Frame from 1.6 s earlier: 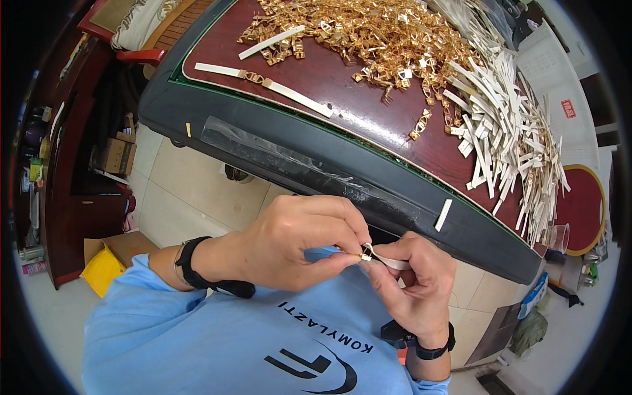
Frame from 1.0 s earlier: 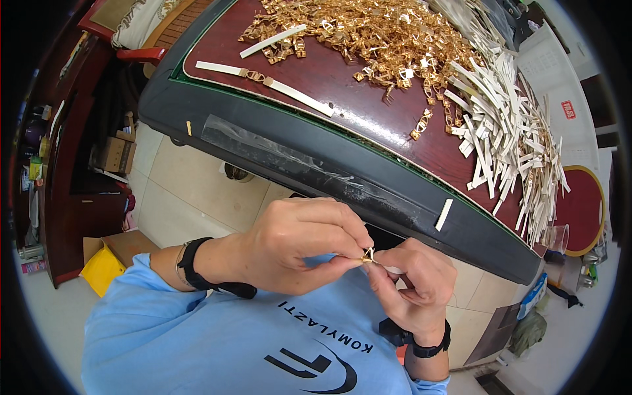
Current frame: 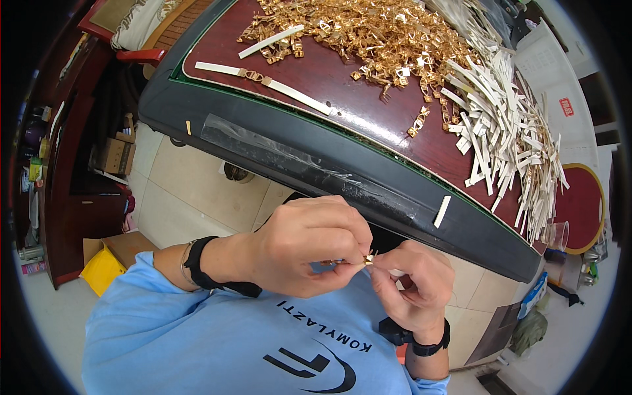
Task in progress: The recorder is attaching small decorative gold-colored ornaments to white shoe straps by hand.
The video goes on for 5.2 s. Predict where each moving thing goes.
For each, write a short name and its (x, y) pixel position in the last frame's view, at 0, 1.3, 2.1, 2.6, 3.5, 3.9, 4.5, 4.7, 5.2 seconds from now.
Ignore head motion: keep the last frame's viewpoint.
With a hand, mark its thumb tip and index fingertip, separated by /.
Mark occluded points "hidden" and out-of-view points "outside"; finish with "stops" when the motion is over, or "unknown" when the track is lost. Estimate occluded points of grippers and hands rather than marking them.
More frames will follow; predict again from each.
gold buckle ornament: (369, 259) (458, 270) (455, 267) (471, 233) (400, 224) (383, 225) (385, 233) (384, 234) (381, 239)
white shoe strap: (397, 273) (447, 291) (443, 292) (453, 271) hidden hidden hidden hidden hidden
white shoe strap: hidden hidden (459, 176) (422, 229) (351, 182) (343, 186) (343, 194) (342, 198) (337, 208)
left hand: (352, 259)/(353, 260) (454, 195)/(462, 187) (421, 173)/(422, 167) (373, 224)/(376, 217) (373, 197)/(384, 194) (369, 210)/(372, 203) (373, 220)/(377, 213) (368, 225)/(377, 219) (362, 238)/(370, 232)
right hand: (373, 265)/(381, 261) (456, 277)/(460, 269) (451, 275)/(455, 268) (467, 243)/(467, 237) (402, 234)/(408, 224) (384, 233)/(389, 223) (387, 244)/(392, 233) (386, 245)/(391, 235) (386, 250)/(389, 242)

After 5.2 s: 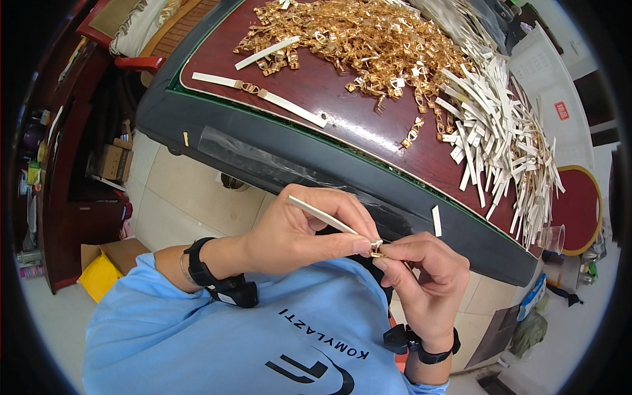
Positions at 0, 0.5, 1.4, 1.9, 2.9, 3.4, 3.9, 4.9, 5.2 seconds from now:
gold buckle ornament: (376, 250) (374, 246) (381, 254) (388, 240) (397, 243) (397, 238) (384, 231) (359, 216) (359, 214)
white shoe strap: hidden hidden (407, 275) hidden hidden hidden hidden hidden (404, 238)
white shoe strap: (333, 220) (326, 228) (323, 231) (331, 208) (342, 204) (344, 214) (339, 197) (300, 173) (287, 203)
left hand: (357, 249)/(366, 244) (358, 244)/(361, 237) (362, 261)/(358, 248) (363, 228)/(376, 222) (374, 232)/(387, 231) (373, 232)/(383, 229) (368, 227)/(375, 223) stops
right hand: (382, 260)/(385, 252) (379, 256)/(384, 246) (380, 256)/(384, 250) (379, 245)/(391, 233) (383, 237)/(394, 228) (382, 231)/(395, 226) (391, 230)/(389, 218) (393, 237)/(386, 228) (388, 235)/(385, 222)

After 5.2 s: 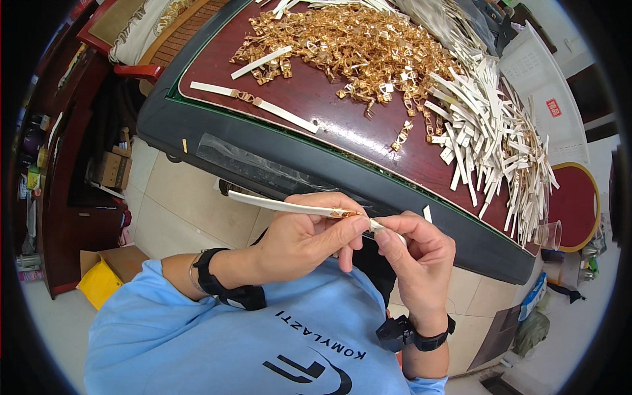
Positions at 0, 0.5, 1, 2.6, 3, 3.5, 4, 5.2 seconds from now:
white shoe strap: hidden hidden hidden (468, 168) (461, 196) (415, 230) (399, 215) (429, 201)
left hand: (360, 226)/(368, 225) (358, 229)/(371, 231) (359, 228)/(367, 229) (379, 219)/(389, 217) (401, 211)/(411, 203) (397, 214)/(400, 217) (383, 219)/(391, 219) (390, 160)/(401, 145)
right hand: (379, 234)/(376, 222) (376, 234)/(378, 222) (374, 229)/(374, 220) (466, 182)/(469, 180) (469, 198)/(461, 199) (420, 231)/(415, 229) (400, 228)/(407, 206) (435, 209)/(422, 206)

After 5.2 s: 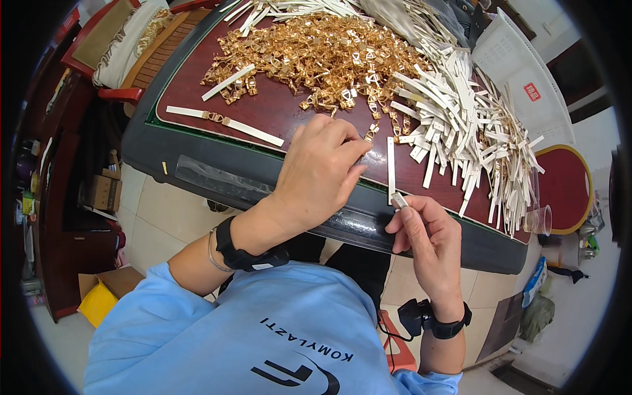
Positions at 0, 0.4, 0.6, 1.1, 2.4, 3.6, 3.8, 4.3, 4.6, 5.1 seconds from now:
white shoe strap: (400, 201) (401, 200) (374, 199) (374, 186) (354, 241) (300, 305) (314, 301) (295, 293) (293, 285) (307, 293)
gold buckle ornament: (370, 135) (369, 159) (365, 168) (367, 197) (389, 219) (337, 307) (330, 309) (324, 315) (321, 309) (318, 303)
left hand: (357, 165)/(366, 149) (350, 163)/(353, 159) (350, 169)/(353, 165) (358, 192)/(362, 173) (335, 242)/(341, 240) (311, 298)/(309, 291) (315, 308)/(325, 301) (315, 309)/(322, 307) (314, 302)/(319, 301) (314, 301)/(316, 311)
right hand: (407, 209)/(394, 207) (406, 208)/(396, 201) (380, 207)/(373, 197) (379, 195)/(367, 186) (359, 254)/(363, 234) (342, 314)/(343, 308) (334, 315)/(336, 311) (328, 318)/(334, 312) (328, 311)/(330, 308) (326, 307)/(326, 302)

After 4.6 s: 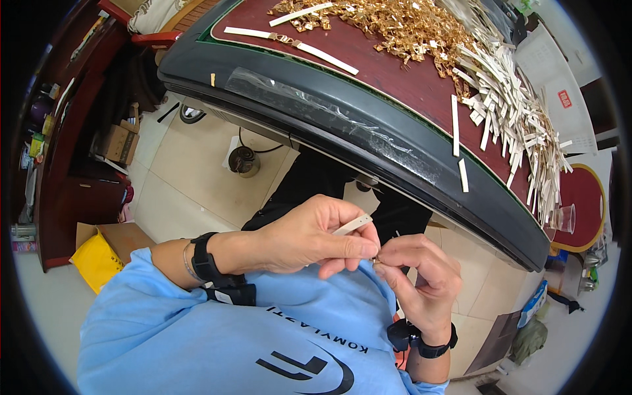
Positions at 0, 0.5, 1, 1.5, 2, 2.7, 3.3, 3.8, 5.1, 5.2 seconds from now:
white shoe strap: (347, 228) (354, 244) (355, 244) (354, 250) (362, 236) (362, 240) (342, 224) (359, 222) (387, 228) (389, 222)
gold buckle ornament: (376, 261) (372, 255) (365, 252) (364, 253) (368, 243) (371, 245) (375, 242) (377, 235) (394, 227) (412, 217)
left hand: (372, 250)/(374, 252) (364, 254)/(360, 269) (356, 257)/(345, 273) (342, 255)/(333, 258) (354, 240)/(357, 236) (352, 247)/(356, 237) (357, 235)/(365, 235) (364, 224)/(372, 232) (372, 226)/(386, 219) (377, 224)/(390, 217)
right hand: (379, 266)/(387, 260) (377, 262)/(382, 253) (373, 259)/(373, 250) (364, 261)/(366, 244) (372, 251)/(373, 238) (372, 250)/(374, 237) (373, 250)/(382, 238) (381, 244)/(388, 239) (398, 233)/(408, 219) (403, 234)/(430, 205)

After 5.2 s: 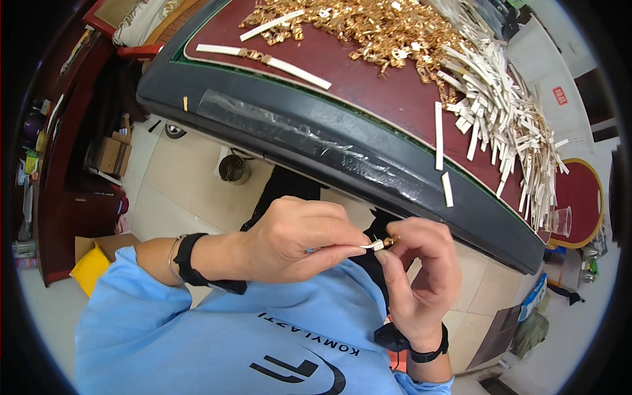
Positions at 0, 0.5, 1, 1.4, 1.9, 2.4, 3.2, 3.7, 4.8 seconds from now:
white shoe strap: (363, 247) (376, 247) (446, 192) (452, 240) (433, 305) (409, 322) (394, 322) (386, 321) hidden
gold buckle ornament: (388, 242) (426, 237) (461, 170) (452, 168) (421, 235) (408, 257) (380, 259) (390, 247) (374, 238)
white shoe strap: (439, 135) (439, 135) (439, 135) (420, 131) (379, 193) (363, 239) (358, 288) (363, 278) (317, 233)
left hand: (351, 249)/(365, 242) (379, 250)/(390, 244) (388, 241)/(396, 236) (374, 209)/(379, 208) (370, 200)/(378, 206) (355, 222)/(355, 225) (352, 271)/(351, 270) (352, 265)/(347, 268) (336, 198)/(345, 202)
right hand: (380, 257)/(406, 230) (441, 235)/(413, 225) (454, 166)/(463, 164) (438, 163)/(444, 168) (401, 236)/(406, 233) (387, 262)/(392, 252) (369, 269)/(365, 252) (366, 255)/(363, 246) (375, 249)/(371, 223)

